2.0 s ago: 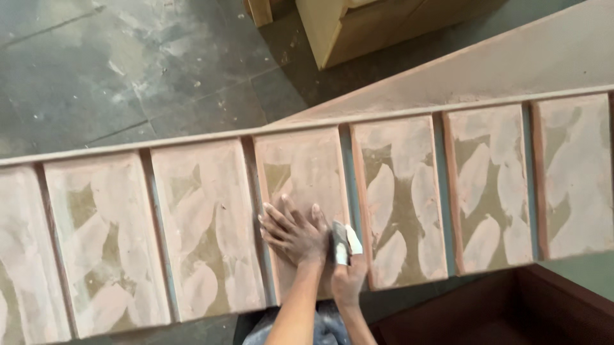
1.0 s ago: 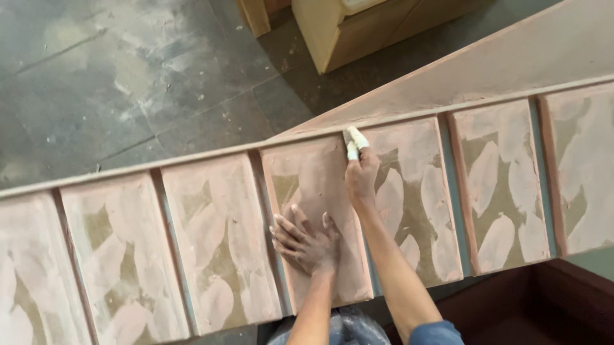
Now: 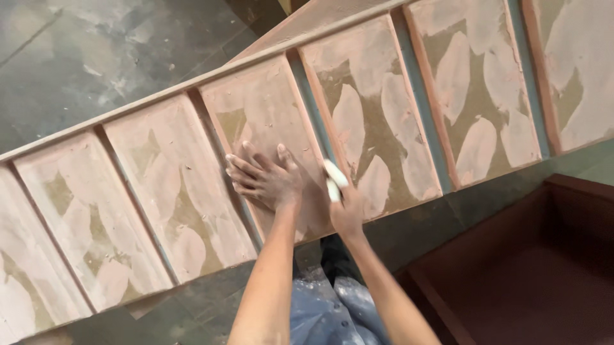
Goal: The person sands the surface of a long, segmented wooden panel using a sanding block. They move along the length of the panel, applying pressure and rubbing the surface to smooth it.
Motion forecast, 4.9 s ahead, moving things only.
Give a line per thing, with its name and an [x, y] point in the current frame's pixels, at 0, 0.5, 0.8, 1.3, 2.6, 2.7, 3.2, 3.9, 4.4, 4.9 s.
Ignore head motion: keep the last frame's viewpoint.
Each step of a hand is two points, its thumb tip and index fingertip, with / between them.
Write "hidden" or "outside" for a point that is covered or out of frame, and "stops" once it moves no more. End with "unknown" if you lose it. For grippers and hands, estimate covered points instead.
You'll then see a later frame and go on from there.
small folded grey sandpaper piece: [332, 180] [364, 271] [349, 221] [331, 192] [317, 131] [320, 152] [306, 104] [293, 51] [297, 67] [298, 77]
left hand: [283, 148]/[244, 143] [283, 143]/[247, 139] [283, 144]/[245, 140] [276, 144]/[242, 138] [276, 138]/[237, 131] [274, 137]/[235, 130] [278, 136]/[238, 130] [279, 137]/[239, 130] [281, 136]/[242, 129] [281, 131]/[240, 124]
right hand: [330, 182]/[328, 163] [372, 275]/[364, 256] [352, 232]/[352, 214] [329, 220]/[324, 196] [325, 151]/[326, 141] [325, 160]/[325, 149] [313, 117]/[309, 95] [306, 79]/[300, 56] [303, 96]/[292, 76] [302, 94]/[290, 62]

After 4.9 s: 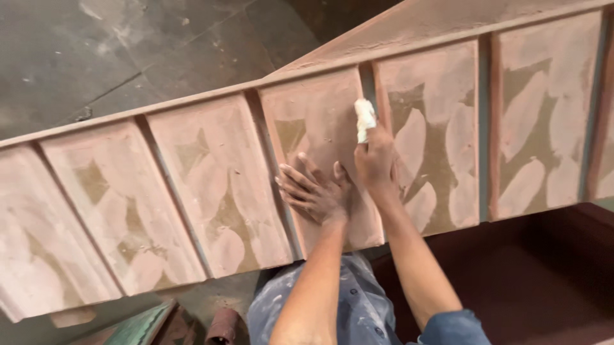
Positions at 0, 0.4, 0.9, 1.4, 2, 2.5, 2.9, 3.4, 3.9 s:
small folded grey sandpaper piece: [366, 115] [363, 107] [358, 84] [359, 121] [371, 192] [366, 205] [359, 194] [365, 204] [407, 285]
left hand: [336, 161]/[298, 153] [332, 160]/[295, 153] [333, 161]/[295, 155] [330, 166]/[294, 159] [358, 153]/[371, 130] [348, 163]/[358, 153] [344, 159]/[355, 152] stops
right hand: [366, 131]/[360, 100] [359, 125]/[352, 90] [349, 118]/[349, 83] [356, 158]/[357, 127] [360, 221]/[367, 200] [363, 228]/[365, 211] [360, 225]/[361, 215] [368, 227]/[365, 218] [408, 305]/[407, 296]

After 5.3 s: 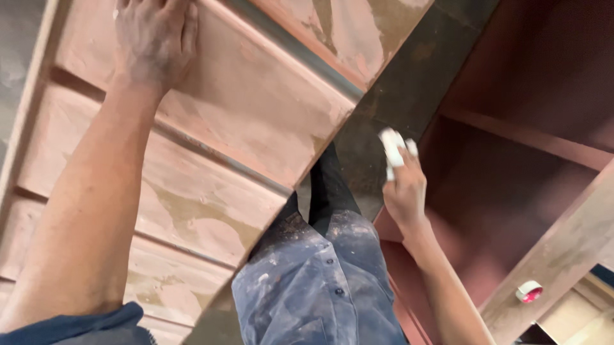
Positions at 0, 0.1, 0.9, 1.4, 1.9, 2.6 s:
small folded grey sandpaper piece: [393, 147] [360, 109] [378, 149] [347, 126] [288, 65] [385, 130]
left hand: [185, 5]/[185, 1] [196, 8]/outside [205, 40]/outside [200, 32]/outside [199, 31]/outside [201, 33]/[189, 0]
right hand: [389, 166]/[382, 134] [362, 139]/[355, 118] [399, 173]/[380, 148] [366, 145]/[345, 118] [312, 93]/[299, 77] [393, 144]/[380, 121]

